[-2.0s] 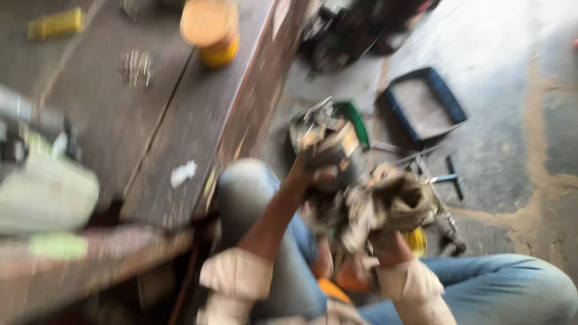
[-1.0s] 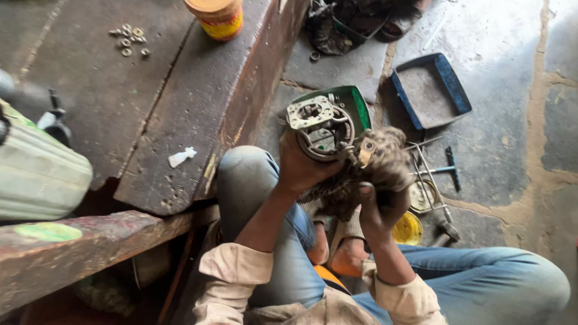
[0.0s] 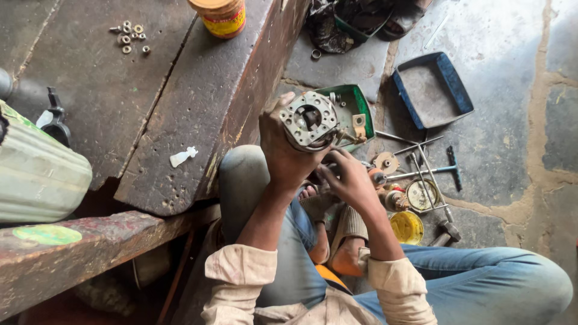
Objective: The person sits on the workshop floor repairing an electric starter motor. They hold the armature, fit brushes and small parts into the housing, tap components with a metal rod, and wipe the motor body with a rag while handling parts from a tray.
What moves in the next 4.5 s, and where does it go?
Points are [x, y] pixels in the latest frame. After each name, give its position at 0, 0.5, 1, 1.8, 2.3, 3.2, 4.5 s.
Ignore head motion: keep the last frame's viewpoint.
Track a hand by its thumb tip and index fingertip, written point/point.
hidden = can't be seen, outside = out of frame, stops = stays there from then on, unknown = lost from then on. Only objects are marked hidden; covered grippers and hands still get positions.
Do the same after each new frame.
cylindrical motor housing with brush plate: [310, 124] [339, 138] [338, 138] [328, 129] [337, 130] [408, 171] [388, 164]
starter armature and solenoid assembly: [379, 184] [379, 184] [379, 184] [379, 184] [379, 184] hidden [358, 175]
left hand: [334, 132]/[290, 98] [345, 144]/[323, 110] [346, 144]/[320, 105] [342, 147]/[314, 105] [358, 156]/[341, 123] [392, 168]/[372, 151] [344, 151]/[344, 159]
right hand: [327, 161]/[331, 148] [343, 151]/[346, 131] [352, 163]/[355, 161] [311, 191]/[311, 182] [388, 217]/[388, 217] [424, 188]/[396, 163] [367, 179]/[417, 157]

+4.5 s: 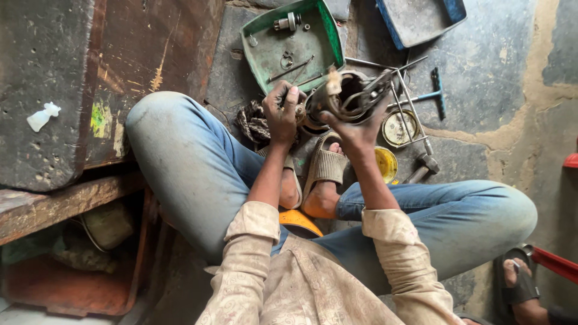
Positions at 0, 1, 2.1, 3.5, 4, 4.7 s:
cylindrical motor housing with brush plate: [350, 97] [339, 106] stops
left hand: [294, 87]/[299, 97] [295, 85]/[298, 93] [294, 83]/[300, 91] [301, 88]/[309, 89] [321, 94]/[311, 72] [302, 84]/[305, 79]
right hand: [325, 118]/[385, 85] [309, 127]/[347, 86] [310, 125]/[342, 91] [311, 128]/[344, 82] [322, 125]/[354, 84] [317, 129]/[344, 86]

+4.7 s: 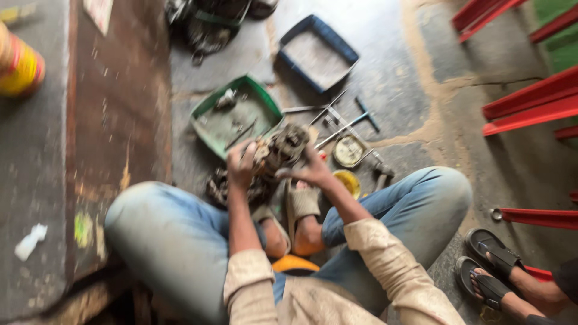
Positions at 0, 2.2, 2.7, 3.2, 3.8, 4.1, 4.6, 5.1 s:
cylindrical motor housing with brush plate: [287, 149] hidden hidden [265, 143] [283, 147] [282, 142] [285, 144] [286, 144]
right hand: [279, 174]/[288, 133] [265, 147]/[267, 118] [267, 137]/[268, 118] [256, 165]/[265, 125] [277, 172]/[276, 131] [270, 169]/[277, 134] [272, 170]/[281, 131] [271, 171]/[278, 138]

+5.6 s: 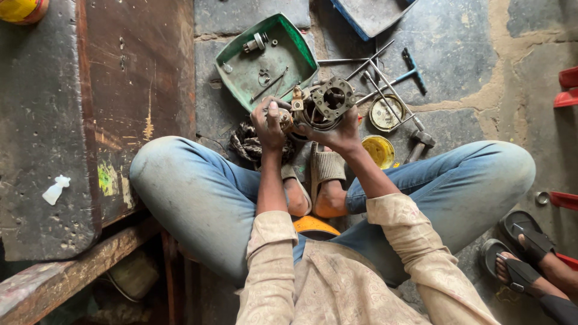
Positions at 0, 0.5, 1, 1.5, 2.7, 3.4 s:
cylindrical motor housing with brush plate: [328, 106] [317, 108] [317, 105] [318, 103] [318, 97] [318, 98]
left hand: [272, 103]/[285, 108] [273, 103]/[285, 105] [279, 101]/[285, 108] [280, 98]/[286, 104] [279, 83]/[285, 93] [274, 95]/[283, 105]
right hand: [302, 129]/[313, 100] [297, 128]/[311, 94] [302, 134]/[306, 100] [303, 132]/[307, 98] [303, 117]/[314, 80] [305, 125]/[313, 82]

